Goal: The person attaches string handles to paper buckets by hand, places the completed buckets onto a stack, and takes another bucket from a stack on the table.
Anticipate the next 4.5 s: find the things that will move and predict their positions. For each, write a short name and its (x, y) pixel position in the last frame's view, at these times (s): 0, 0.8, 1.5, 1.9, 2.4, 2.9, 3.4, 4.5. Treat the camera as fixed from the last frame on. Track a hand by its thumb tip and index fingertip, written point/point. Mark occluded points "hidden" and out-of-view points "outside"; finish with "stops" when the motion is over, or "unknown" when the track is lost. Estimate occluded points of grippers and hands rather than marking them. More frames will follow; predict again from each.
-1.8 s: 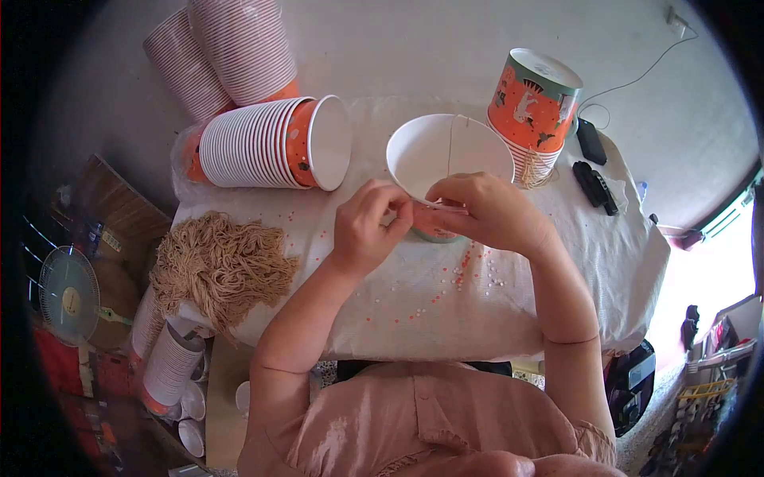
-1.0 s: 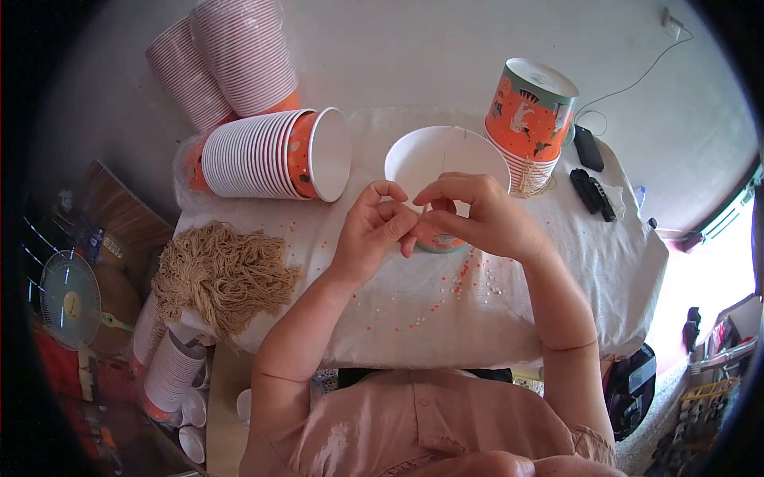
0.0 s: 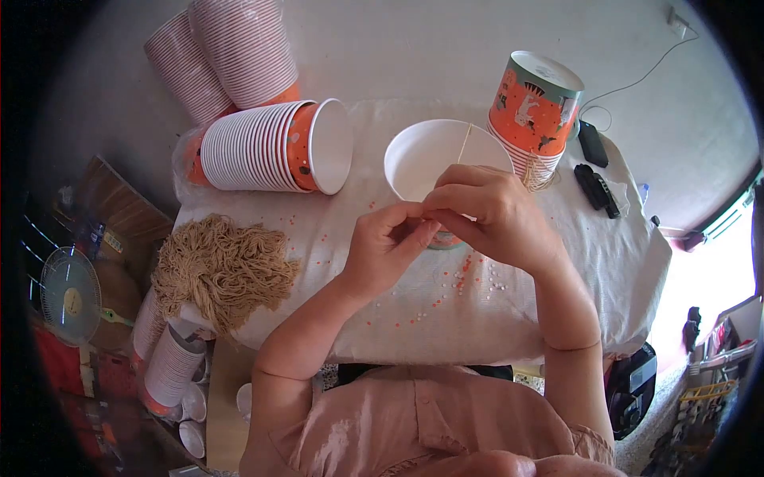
tan string handle: (460, 161) (438, 184) (444, 180) (449, 162) (450, 163) (451, 165) (454, 165) (446, 187)
left hand: (431, 225)/(434, 213) (419, 212)/(420, 212) (414, 211)/(419, 211) (418, 213)/(425, 210) (425, 224)/(424, 215) (417, 215)/(413, 206) (407, 207)/(407, 206) (405, 207)/(411, 205)
right hand: (441, 214)/(434, 206) (443, 206)/(444, 197) (460, 203)/(455, 197) (436, 215)/(430, 203) (435, 214)/(435, 210) (431, 214)/(434, 211) (429, 211)/(429, 202) (433, 208)/(434, 200)

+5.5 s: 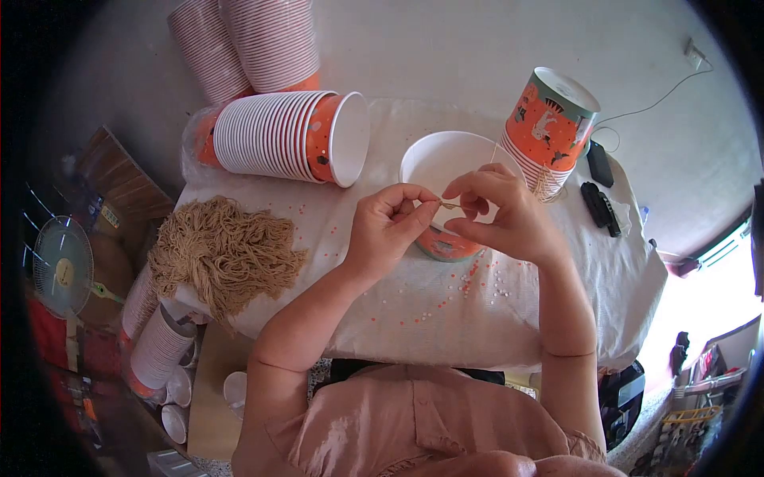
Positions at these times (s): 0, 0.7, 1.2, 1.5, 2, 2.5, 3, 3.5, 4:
orange Halloween paper bucket: (460, 194) (460, 195) (464, 194) (462, 194) (461, 199) (466, 195) (467, 194) (466, 183) (457, 173)
tan string handle: (460, 205) (457, 202) (458, 198) (461, 193) (452, 203) (466, 180) (468, 180) (490, 183) (485, 177)
left hand: (434, 205)/(435, 200) (433, 204)/(432, 201) (428, 197)/(427, 198) (429, 204)/(427, 201) (435, 211)/(437, 200) (427, 202)/(424, 200) (423, 198)/(423, 195) (423, 199)/(421, 196) (429, 220)/(433, 212)
right hand: (459, 219)/(454, 199) (467, 198)/(472, 197) (469, 204)/(467, 197) (472, 196)/(475, 193) (462, 209)/(465, 202) (486, 175)/(489, 171) (479, 191)/(481, 178) (452, 247)/(456, 226) (458, 223)/(460, 213)

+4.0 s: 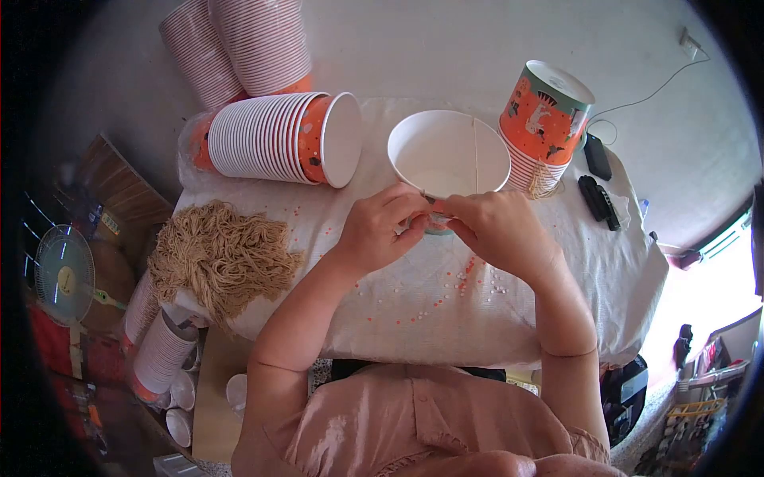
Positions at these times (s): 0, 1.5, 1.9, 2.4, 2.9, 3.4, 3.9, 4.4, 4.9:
tan string handle: (476, 173) (481, 170) (465, 170) (460, 173) (460, 173) (460, 174) (473, 172) (475, 180) (452, 166)
left hand: (421, 219)/(424, 210) (418, 195)/(421, 201) (419, 198)/(423, 204) (412, 191)/(416, 195) (415, 190)/(420, 197) (414, 187)/(419, 191) (402, 183)/(404, 189) (406, 189)/(409, 172) (395, 182)/(393, 170)
right hand: (450, 221)/(452, 211) (455, 212)/(452, 209) (437, 219)/(425, 213) (436, 229)/(429, 226) (433, 229)/(437, 232) (431, 227)/(435, 229) (449, 218)/(448, 204) (486, 215)/(489, 197) (498, 200)/(497, 161)

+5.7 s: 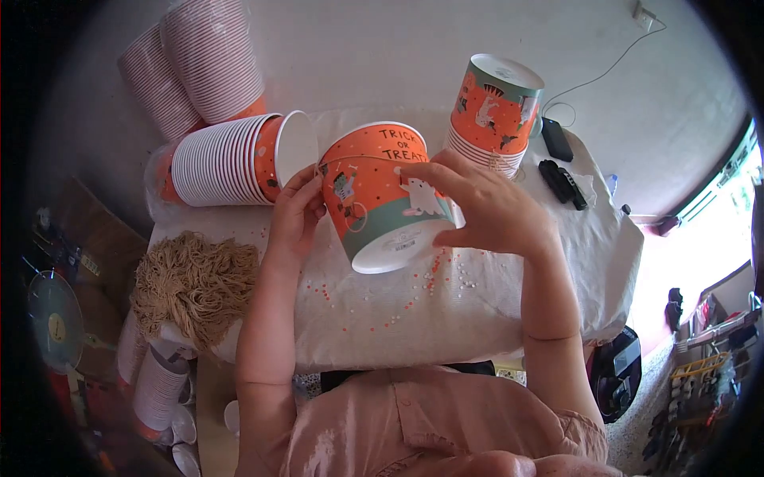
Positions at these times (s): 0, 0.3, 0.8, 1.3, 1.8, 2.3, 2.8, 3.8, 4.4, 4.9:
orange Halloween paper bucket: (384, 198) (397, 159) (517, 51) (503, 80) (499, 99) stops
tan string handle: (376, 159) (456, 122) (559, 87) (525, 115) (512, 136) stops
left hand: (317, 177)/(321, 165) (325, 175)/(327, 163) (380, 222)/(384, 209) stops
right hand: (442, 235)/(407, 171) (442, 149)/(448, 116) (564, 5)/(563, 24) (542, 52)/(541, 70) (538, 77)/(536, 96) (538, 81)/(535, 102) (538, 84)/(536, 104) (538, 83)/(536, 100) stops

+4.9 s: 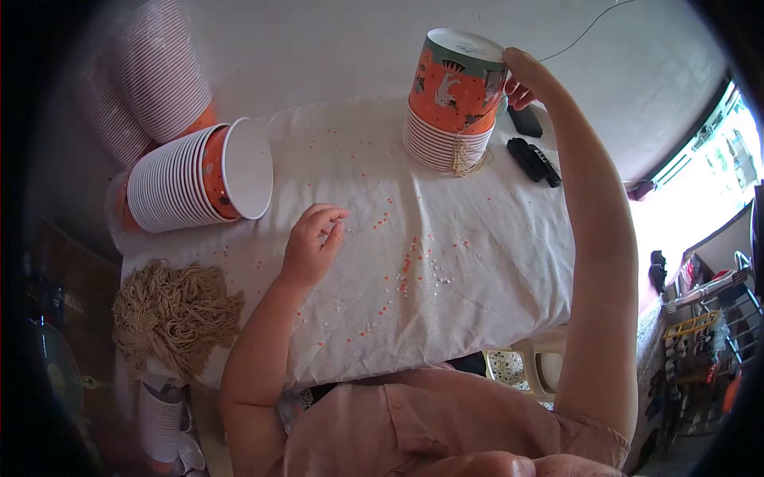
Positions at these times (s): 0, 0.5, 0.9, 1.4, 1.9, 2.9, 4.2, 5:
left hand: (340, 224)/(343, 214) (340, 224)/(343, 214) (340, 225)/(343, 214) (339, 226)/(343, 214) (339, 224)/(343, 210) outside outside (154, 328)/(151, 311)
right hand: (503, 56)/(500, 73) (503, 53)/(500, 68) (501, 57)/(500, 69) (503, 55)/(500, 67) (503, 56)/(501, 69) (503, 50)/(500, 70) (502, 51)/(500, 69) (509, 31)/(514, 39)

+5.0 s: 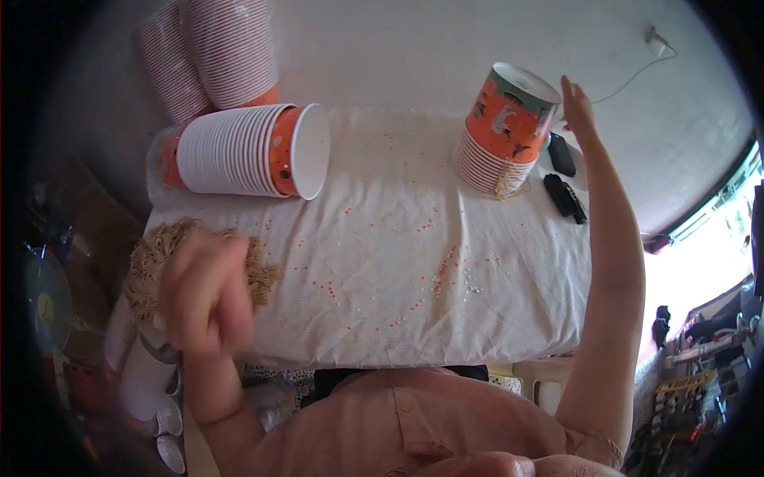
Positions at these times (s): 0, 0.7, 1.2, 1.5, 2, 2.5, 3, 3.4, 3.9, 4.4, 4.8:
orange Halloween paper bucket: (300, 151) (299, 152) (327, 139) (384, 161) (385, 189) (388, 190) stops
left hand: (223, 264)/(233, 243) (269, 174)/(259, 142) (277, 179)/(266, 146) (286, 181)/(272, 145) (350, 220)/(353, 196) (356, 227)/(358, 209) (354, 227)/(358, 211) (354, 224)/(358, 209) (301, 200)/(300, 177) (219, 245)/(213, 243) (234, 253)/(232, 249)
right hand: (563, 76)/(565, 83) (296, 191)/(295, 167) (333, 176)/(336, 175) (392, 185)/(388, 171) (391, 230)/(387, 217) (376, 237)/(389, 229) (382, 237)/(389, 230) (384, 236)/(390, 229) (376, 236)/(387, 232) stops

